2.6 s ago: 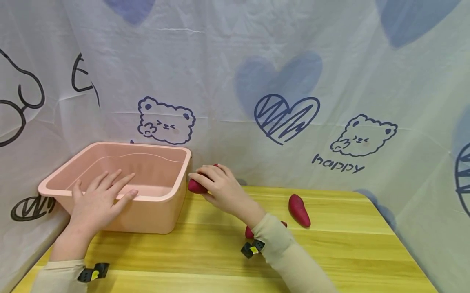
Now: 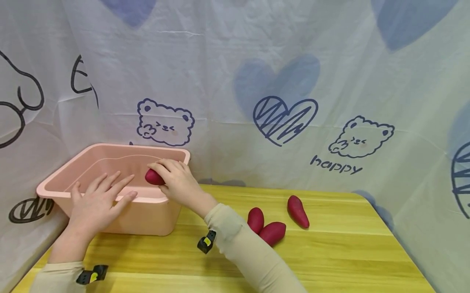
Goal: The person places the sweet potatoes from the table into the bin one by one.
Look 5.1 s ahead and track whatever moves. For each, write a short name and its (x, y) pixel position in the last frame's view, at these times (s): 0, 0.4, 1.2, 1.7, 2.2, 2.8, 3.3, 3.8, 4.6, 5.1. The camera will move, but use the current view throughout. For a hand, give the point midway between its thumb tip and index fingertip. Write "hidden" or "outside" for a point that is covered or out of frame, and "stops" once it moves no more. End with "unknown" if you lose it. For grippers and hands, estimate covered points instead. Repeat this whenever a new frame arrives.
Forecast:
red sweet potato: (159, 175) (162, 194) stops
right hand: (156, 173) (157, 173) (165, 174) (175, 178) (194, 187) (214, 191) (228, 203) (241, 210) (253, 228) (256, 236)

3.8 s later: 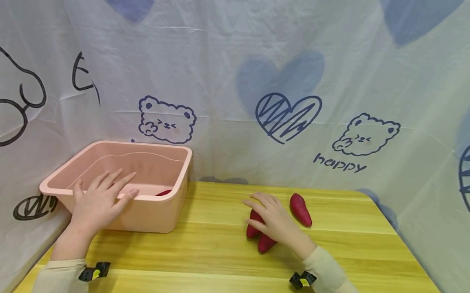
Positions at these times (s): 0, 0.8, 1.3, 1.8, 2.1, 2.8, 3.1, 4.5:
red sweet potato: (269, 239) (269, 239) (270, 236) (269, 237) (269, 237) (269, 236) (267, 233) (248, 215)
right hand: (243, 208) (255, 227) (258, 235) (261, 237) (261, 237) (261, 231) (258, 227) (240, 210)

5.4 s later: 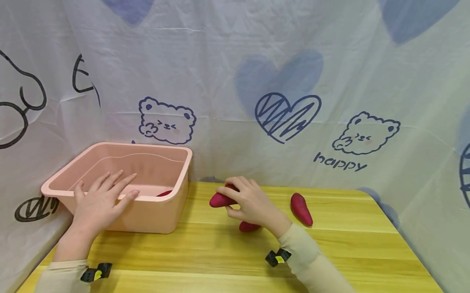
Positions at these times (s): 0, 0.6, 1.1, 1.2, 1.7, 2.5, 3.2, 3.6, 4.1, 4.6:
red sweet potato: (225, 196) (208, 186) (192, 180) (188, 179) (176, 175) (161, 172) (159, 173) (159, 172) (161, 193) (161, 193)
right hand: (221, 196) (205, 187) (189, 181) (186, 180) (176, 176) (161, 173) (159, 173) (159, 172) (161, 172) (167, 169)

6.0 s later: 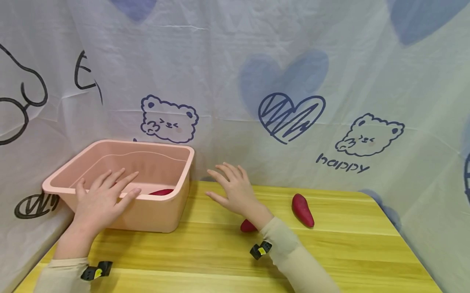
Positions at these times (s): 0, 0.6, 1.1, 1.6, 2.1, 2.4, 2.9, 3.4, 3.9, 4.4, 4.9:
red sweet potato: (249, 225) (249, 225) (249, 225) (249, 225) (254, 222) (254, 222) (255, 220) (254, 217) (254, 211) (254, 207) (250, 201)
right hand: (208, 181) (220, 196) (227, 206) (233, 215) (238, 221) (240, 222) (242, 221) (242, 217) (241, 211) (239, 207) (233, 204)

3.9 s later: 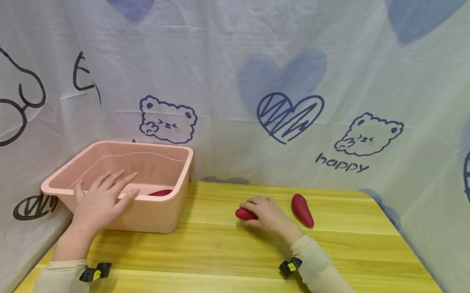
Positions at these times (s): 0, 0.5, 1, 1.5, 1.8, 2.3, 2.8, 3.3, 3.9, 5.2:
red sweet potato: (250, 213) (248, 210) (242, 206) (231, 200) (224, 195) (210, 190) (195, 182) (182, 175) (167, 172) (160, 170)
right hand: (240, 211) (238, 207) (233, 204) (223, 199) (217, 194) (203, 189) (191, 180) (180, 174) (166, 172) (159, 170)

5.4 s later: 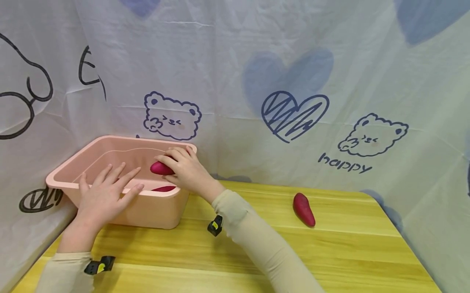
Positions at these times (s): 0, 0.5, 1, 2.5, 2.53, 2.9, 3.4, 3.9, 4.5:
red sweet potato: (165, 167) (174, 183) stops
right hand: (162, 166) (162, 165) (164, 166) (190, 174) (191, 174) (202, 175) (216, 176) (232, 176) (249, 178)

